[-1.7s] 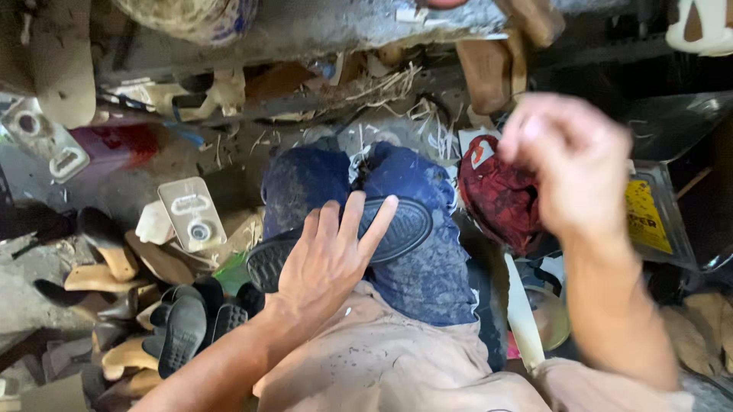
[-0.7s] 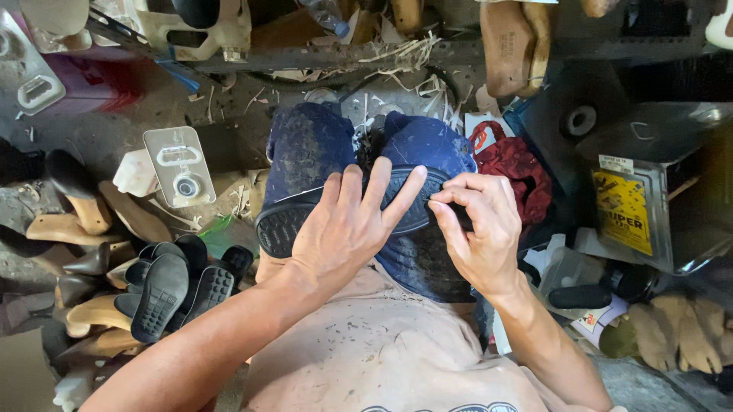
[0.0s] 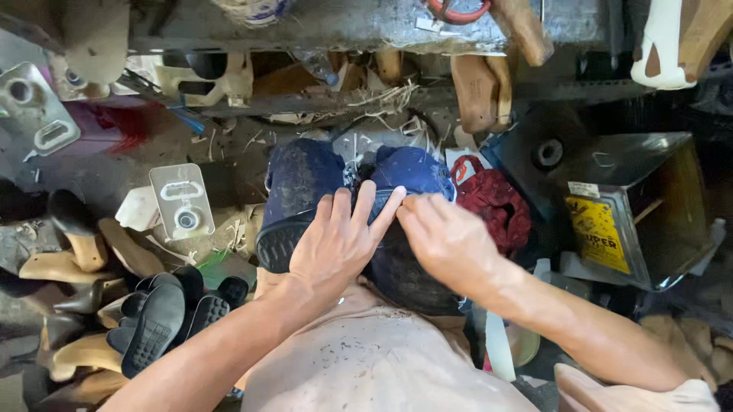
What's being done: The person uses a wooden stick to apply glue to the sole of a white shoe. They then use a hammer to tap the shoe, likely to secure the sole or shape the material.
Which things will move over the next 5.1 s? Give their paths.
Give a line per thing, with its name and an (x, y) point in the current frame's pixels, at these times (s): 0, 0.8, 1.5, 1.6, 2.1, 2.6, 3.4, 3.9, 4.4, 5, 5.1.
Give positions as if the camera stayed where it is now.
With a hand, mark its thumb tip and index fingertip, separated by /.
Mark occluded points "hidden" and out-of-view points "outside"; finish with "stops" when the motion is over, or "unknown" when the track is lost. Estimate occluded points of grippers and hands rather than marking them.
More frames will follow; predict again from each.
white shoe with black sole: (344, 227) (352, 230) (357, 225) (356, 227) (354, 226) (351, 225) (361, 232) (361, 225) (353, 233) (404, 230) (394, 212)
hammer with wooden handle: (521, 25) (517, 206) (530, 286) (477, 255) (496, 263) (543, 169) (505, 249) (505, 244) outside (497, 42) (497, 42)
left hand: (367, 218)/(400, 191) (362, 215)/(407, 189) (369, 216)/(413, 189) (370, 215)/(412, 189) (368, 217)/(412, 189) (357, 226)/(405, 182) (383, 215)/(411, 181) (380, 207)/(412, 174) (392, 266)/(328, 171) (348, 202)/(409, 201) (338, 211)/(410, 224)
right hand: (404, 222)/(401, 210) (501, 218)/(501, 201) (499, 288)/(485, 281) (464, 266)/(461, 243) (471, 274)/(463, 275) (511, 182)/(528, 157) (499, 266)/(504, 255) (486, 251)/(479, 233) (500, 13)/outside (367, 263)/(441, 192) (374, 251)/(417, 180)

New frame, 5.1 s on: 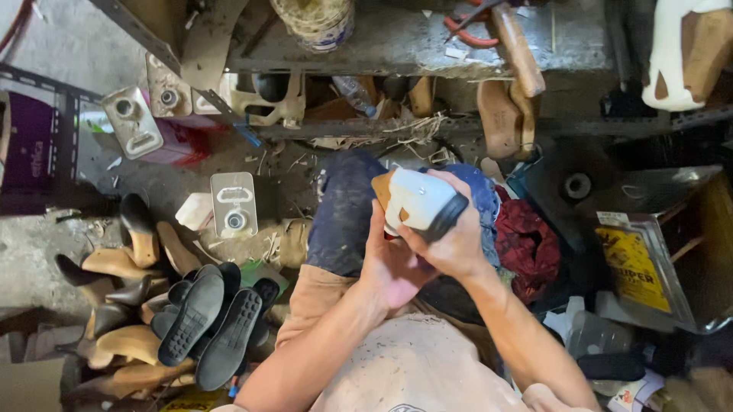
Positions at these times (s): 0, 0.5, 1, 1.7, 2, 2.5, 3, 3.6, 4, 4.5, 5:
white shoe with black sole: (420, 204) (398, 198) (392, 197) (358, 260) (362, 255) (418, 260) (411, 244) (404, 248) (405, 250) (401, 245) (402, 242)
left hand: (372, 199)/(434, 221) (403, 212)/(384, 171) (395, 214)/(382, 182) (346, 312)/(317, 250) (329, 305)/(311, 246) (398, 289)/(396, 211) (427, 294)/(418, 249) (423, 294)/(414, 254) (421, 304)/(388, 232) (415, 296)/(359, 222) (443, 297)/(389, 217)
right hand: (401, 235)/(441, 174) (408, 229)/(415, 153) (404, 220)/(401, 169) (381, 271)/(374, 228) (420, 263)/(395, 211) (433, 302)/(441, 261) (427, 293)/(449, 283) (428, 300)/(458, 272) (426, 304)/(439, 255) (497, 146)/(487, 131) (580, 31)/(579, 38)

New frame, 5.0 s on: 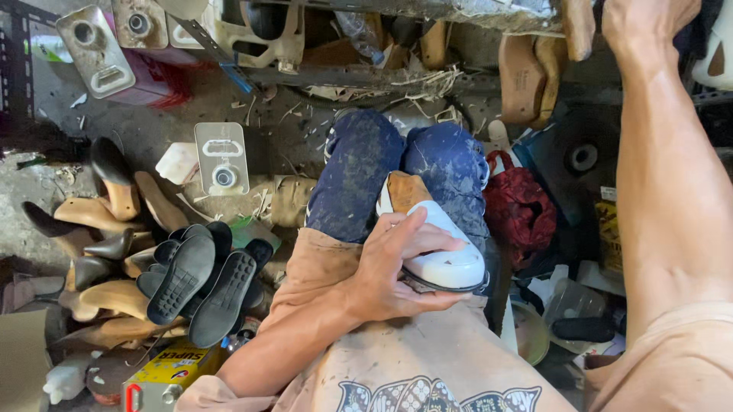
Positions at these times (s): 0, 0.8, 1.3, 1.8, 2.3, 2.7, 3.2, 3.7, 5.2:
white shoe with black sole: (429, 235) (425, 228) (448, 227) (451, 227) (449, 224) (451, 221) (451, 220) (437, 220) (351, 207)
thin wooden glue stick: hidden hidden (536, 330) (522, 323) (564, 324) (552, 324) (550, 317) (520, 312) (435, 179)
left hand: (466, 294)/(421, 209) (471, 270)/(425, 190) (528, 269)/(504, 207) (530, 271)/(509, 209) (516, 269)/(496, 203) (504, 268)/(474, 196) (483, 267)/(443, 194) (452, 275)/(403, 195) (272, 241)/(232, 183)
right hand: outside (697, 41)/(704, 20) (532, 348)/(518, 316) (515, 334)/(507, 314) (553, 335)/(540, 313) (560, 336)/(535, 310) (557, 330)/(525, 308) (538, 326)/(503, 307) (412, 242)/(426, 170)

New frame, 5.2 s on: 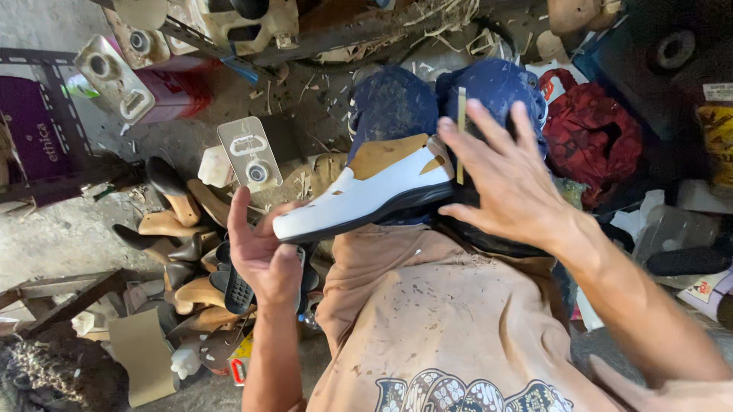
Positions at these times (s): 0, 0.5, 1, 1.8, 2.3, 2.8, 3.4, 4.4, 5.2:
white shoe with black sole: (369, 189) (432, 202) (419, 248) (428, 229) (432, 221) (441, 216) (431, 238) (392, 259) (411, 240)
thin wooden glue stick: (460, 135) (520, 117) (453, 168) (554, 323) (528, 325) (609, 339) (588, 364) (485, 222) (537, 354)
left hand: (290, 245)/(242, 190) (330, 245)/(302, 197) (447, 324)/(359, 193) (507, 311)/(504, 161) (518, 303)/(525, 174) (547, 288)/(507, 180) (503, 301)/(439, 204) (436, 303)/(363, 226) (494, 312)/(471, 196)
right hand: (447, 211)/(446, 127) (508, 243)/(491, 129) (453, 290)/(428, 183) (539, 341)/(525, 298) (514, 333)/(512, 302) (589, 348)/(571, 312) (588, 377)/(560, 337) (467, 295)/(470, 213) (520, 365)/(505, 319)

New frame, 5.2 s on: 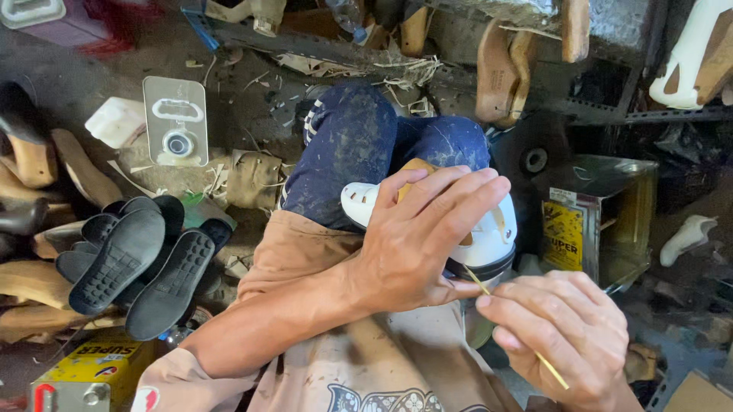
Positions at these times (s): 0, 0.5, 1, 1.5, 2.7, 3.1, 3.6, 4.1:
white shoe with black sole: (433, 217) (417, 227) (375, 247) (325, 250) (393, 160) (401, 181) (408, 219) (351, 213)
thin wooden glue stick: (515, 326) (555, 322) (485, 320) (463, 274) hidden hidden hidden hidden
metal pincers: hidden hidden hidden hidden hidden (610, 276) (646, 352) outside
left hand: (500, 283)/(498, 187) (461, 286)/(451, 204) (390, 315)/(368, 266) (311, 349)/(265, 292) (408, 176)/(400, 114) (402, 214)/(403, 142) (404, 252)/(415, 186) (351, 214)/(355, 190)
right hand: (505, 334)/(485, 301) (559, 332)/(519, 302) (497, 323)/(446, 314) (456, 268)/(422, 263) (657, 4)/outside (481, 269)/(441, 259) (474, 298)/(444, 306) (525, 242)/(510, 214)

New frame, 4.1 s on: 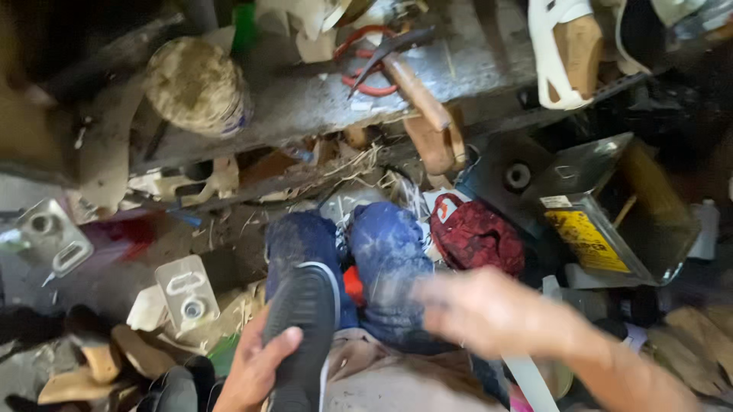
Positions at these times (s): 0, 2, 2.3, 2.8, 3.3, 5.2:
hammer with wooden handle: (412, 86) (412, 86) (412, 86) (390, 69) (459, 203) (504, 278)
metal pincers: (441, 300) hidden hidden (438, 91) (438, 91) hidden
left hand: (297, 335)/(304, 308) outside outside (370, 289)/(338, 251) (389, 282)/(365, 252) (395, 273)/(377, 258)

